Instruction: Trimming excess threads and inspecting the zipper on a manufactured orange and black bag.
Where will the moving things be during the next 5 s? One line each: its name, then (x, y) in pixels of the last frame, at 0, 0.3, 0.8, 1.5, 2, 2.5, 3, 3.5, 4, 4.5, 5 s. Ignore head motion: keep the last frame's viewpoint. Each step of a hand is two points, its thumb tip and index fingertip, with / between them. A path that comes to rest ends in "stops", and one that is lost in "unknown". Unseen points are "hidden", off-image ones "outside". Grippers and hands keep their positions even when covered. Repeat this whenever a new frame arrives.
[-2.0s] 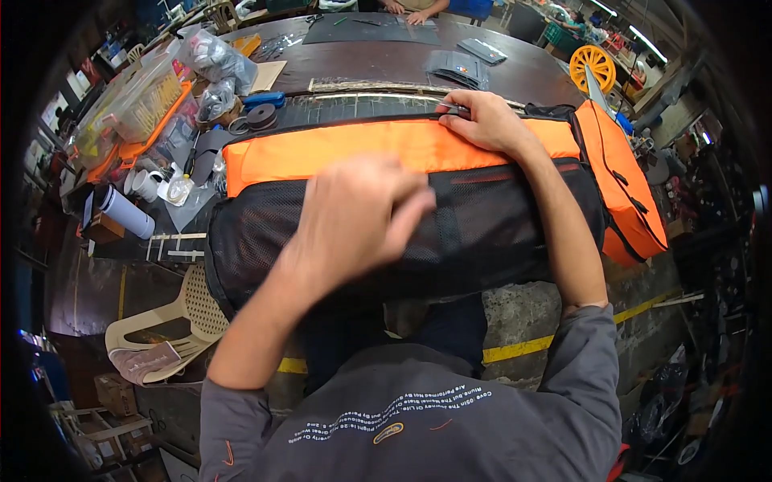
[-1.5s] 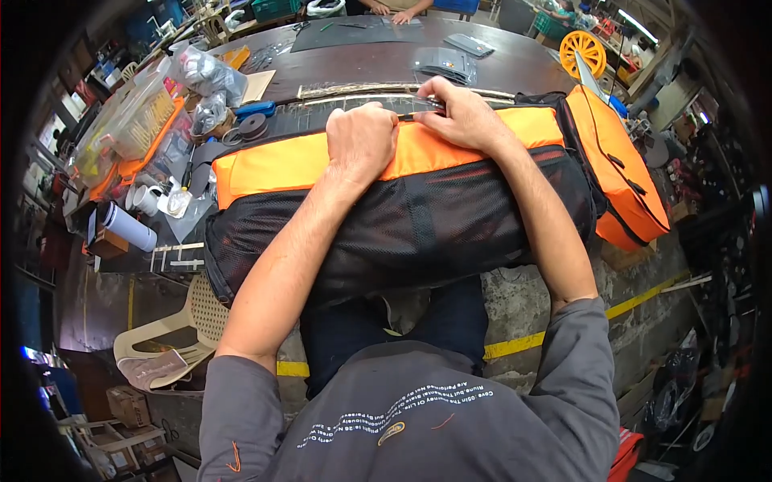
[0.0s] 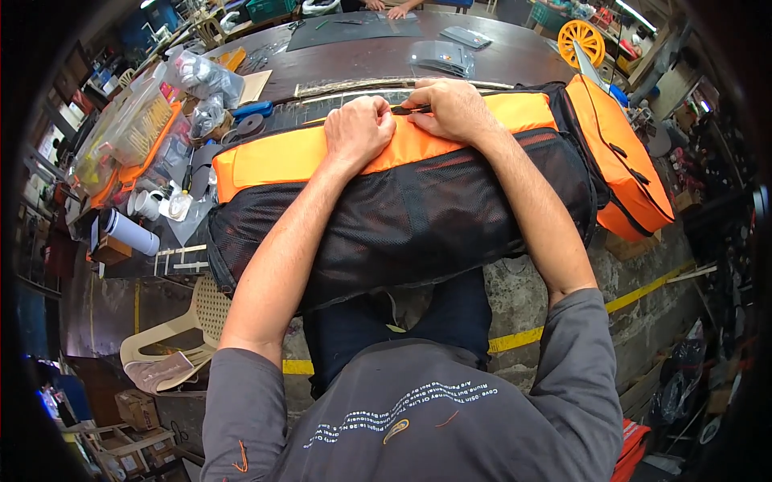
long orange bag with black straps and mesh flap: (398, 190) (398, 190) (404, 196) (413, 186) (415, 183) (423, 172) (374, 184) (334, 201) (331, 200) (329, 198) (383, 176)
small thread snips: (413, 110) (412, 110) (623, 194) (619, 234) (621, 235) (623, 220) (528, 197) (269, 175) (259, 170) (321, 147) (595, 220)
left hand: (389, 116)/(382, 117) (388, 116)/(381, 117) (174, 229)/(187, 253) (222, 186)/(223, 163) (161, 224)/(181, 243) (222, 199)/(220, 187) (242, 178)/(241, 185) (242, 173)/(241, 184) (241, 174)/(241, 184) (161, 192)/(172, 203) (291, 337)/(290, 326)
right hand: (414, 117)/(409, 105) (412, 115)/(407, 103) (601, 182)/(608, 172) (605, 223)/(603, 230) (613, 229)/(607, 236) (613, 212)/(613, 211) (569, 161)/(572, 149) (255, 182)/(262, 164) (254, 178)/(262, 160) (312, 158)/(324, 131) (583, 207)/(596, 201)

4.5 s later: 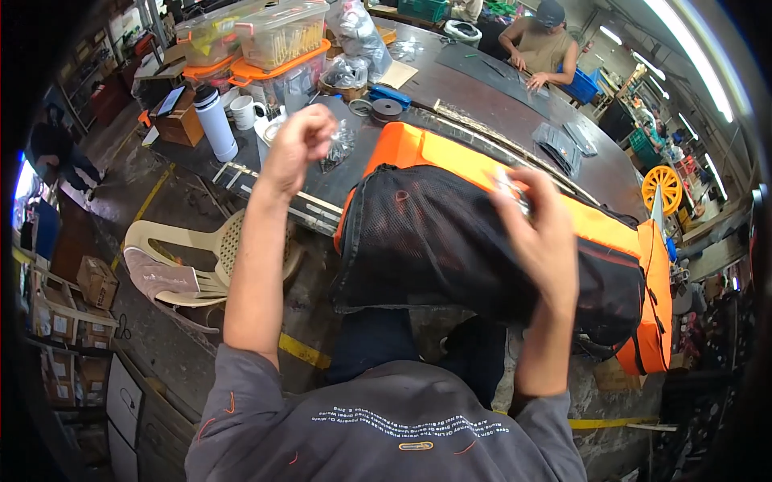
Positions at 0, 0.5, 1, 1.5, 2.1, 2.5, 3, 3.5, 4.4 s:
long orange bag with black straps and mesh flap: (492, 235) (493, 229) (505, 245) (510, 235) (521, 245) (516, 250) (504, 248) (490, 236) (539, 228)
small thread snips: (511, 193) (614, 344) hidden hidden hidden (618, 341) (664, 233) hidden hidden
left hand: (317, 113)/(320, 132) (353, 326)/(352, 314) (271, 318)/(290, 321) (361, 185)/(385, 158) (271, 171)/(290, 170) (320, 282)/(319, 274) (397, 28)/(415, 41) (318, 246)/(316, 224) (466, 234)/(444, 245)
right hand: (503, 197)/(517, 181) (611, 329)/(621, 329) (666, 355)/(660, 343) (691, 287)/(686, 282) (669, 287)/(662, 280) (606, 332)/(611, 326) (676, 232)/(668, 231) (607, 335)/(602, 324) (617, 244)/(608, 242)

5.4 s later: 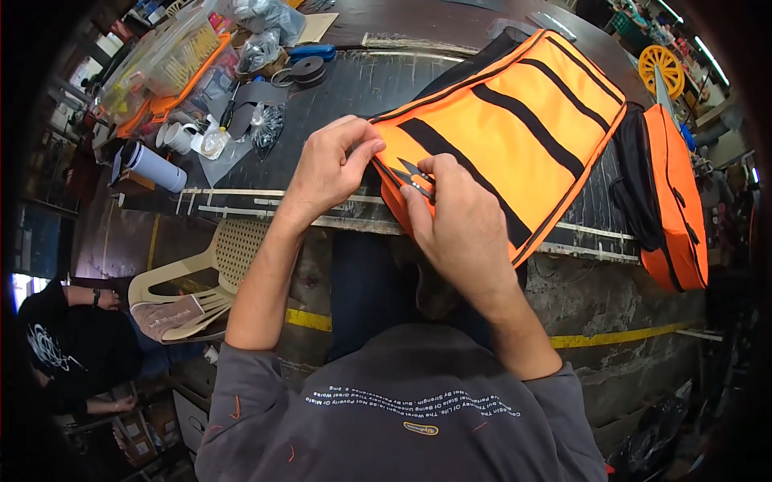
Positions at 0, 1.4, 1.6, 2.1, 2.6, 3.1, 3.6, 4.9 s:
long orange bag with black straps and mesh flap: (507, 142) (496, 142) (496, 143) (496, 147) (499, 145) (480, 120) (471, 126) (431, 156)
small thread snips: (417, 180) (416, 196) (463, 217) (560, 247) (557, 227) (550, 170) (554, 168) (430, 197)
left hand: (376, 144)/(370, 144) (369, 159)/(370, 154) (371, 169)/(374, 163) (271, 129)/(288, 158) (392, 184)/(384, 212) (450, 197)/(451, 180) (416, 203)/(419, 192) (392, 206)/(387, 206)
right hand: (409, 191)/(428, 173) (406, 201)/(424, 191) (447, 219)/(465, 207) (543, 243)/(551, 233) (528, 207)/(538, 218) (528, 157)/(531, 156) (539, 161)/(536, 164) (440, 207)/(439, 185)

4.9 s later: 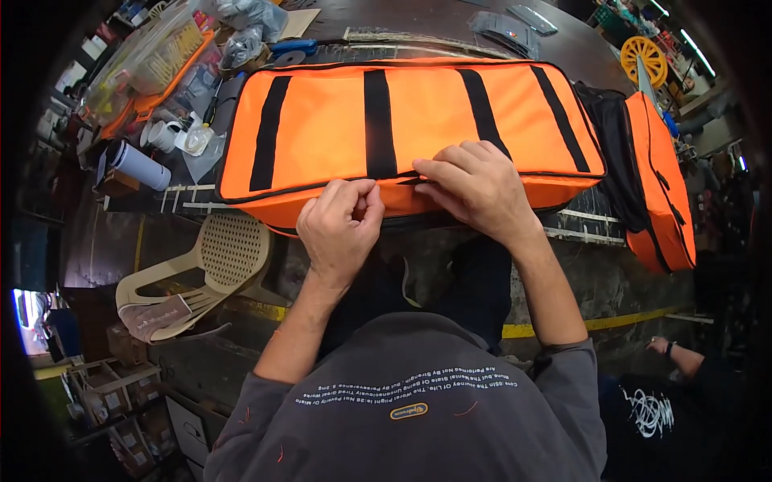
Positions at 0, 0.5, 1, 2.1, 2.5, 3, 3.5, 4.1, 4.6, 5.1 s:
small thread snips: (413, 178) (405, 178) (402, 180) (404, 181) (403, 182) (399, 181) (412, 185) (401, 185) (400, 190) (396, 191)
right hand: (423, 188)/(422, 166) (416, 183)/(407, 168) (416, 185)/(405, 170) (414, 187)/(409, 170) (413, 188)/(407, 173) (413, 188)/(407, 172) (420, 197)/(423, 176) (415, 192)/(406, 177) (406, 200)/(407, 181) (402, 198)/(406, 183)

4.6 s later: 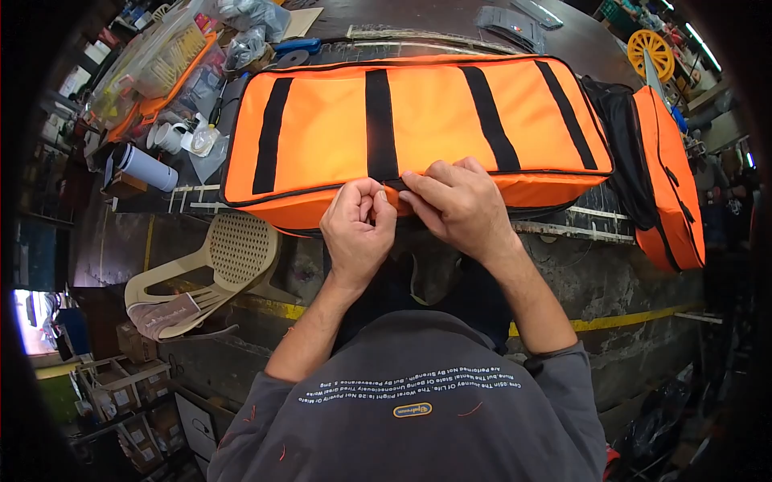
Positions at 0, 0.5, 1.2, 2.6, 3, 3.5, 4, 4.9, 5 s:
long orange bag with black straps and mesh flap: (416, 139) (416, 139) (433, 136) (443, 140) (444, 139) (444, 139) (444, 139) (430, 137) (429, 137)
small thread snips: (402, 188) (398, 189) (565, 212) (553, 188) (567, 203) (571, 200) (580, 212) (565, 186) (564, 186)
left hand: (380, 189)/(377, 191) (383, 190)/(380, 194) (443, 189)/(442, 180) (539, 153)/(526, 154) (557, 151)/(548, 145) (558, 153)/(551, 149) (555, 166)/(545, 162) (554, 156)/(541, 157) (555, 157)/(542, 158)
right hand: (409, 198)/(409, 179) (404, 196)/(408, 181) (541, 198)/(556, 185) (545, 181)/(554, 183) (558, 193)/(567, 195) (565, 192)/(574, 190) (574, 204)/(580, 207) (559, 179)/(566, 185) (558, 179)/(565, 185)

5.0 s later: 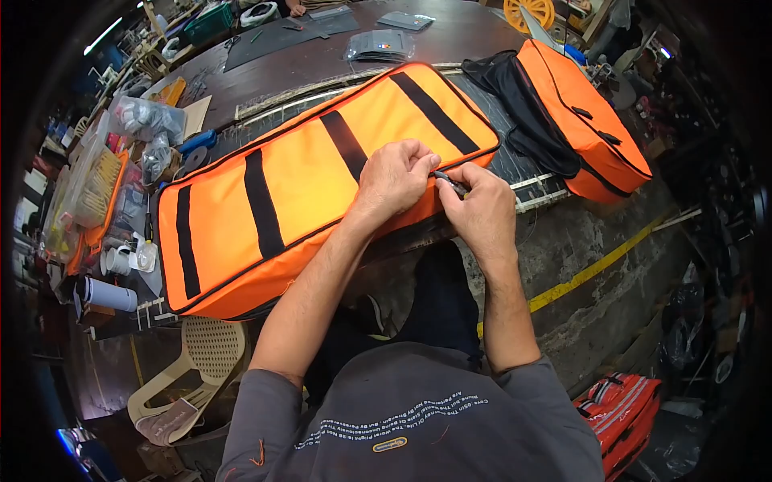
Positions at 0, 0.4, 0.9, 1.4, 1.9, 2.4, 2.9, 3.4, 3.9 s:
long orange bag with black straps and mesh flap: (323, 190) (324, 193) (324, 193) (314, 194) (319, 194) (312, 196) stops
small thread snips: (451, 183) (465, 187) (505, 211) (456, 206) (485, 218) (402, 245) (342, 258) (224, 296) (227, 299)
left hand: (433, 160)/(424, 166) (433, 176)/(426, 188) (174, 332)/(159, 322) (193, 318)/(190, 307) (203, 322)/(196, 314) (199, 306)/(196, 300) (208, 313)/(203, 305) stops
right hand: (442, 180)/(453, 181) (452, 180)/(462, 176) (483, 197)/(504, 216) (427, 197)/(436, 200) (466, 205)/(488, 225) (376, 239)/(397, 246) (330, 272)/(331, 247) (225, 298)/(229, 292) (227, 303)/(232, 296)

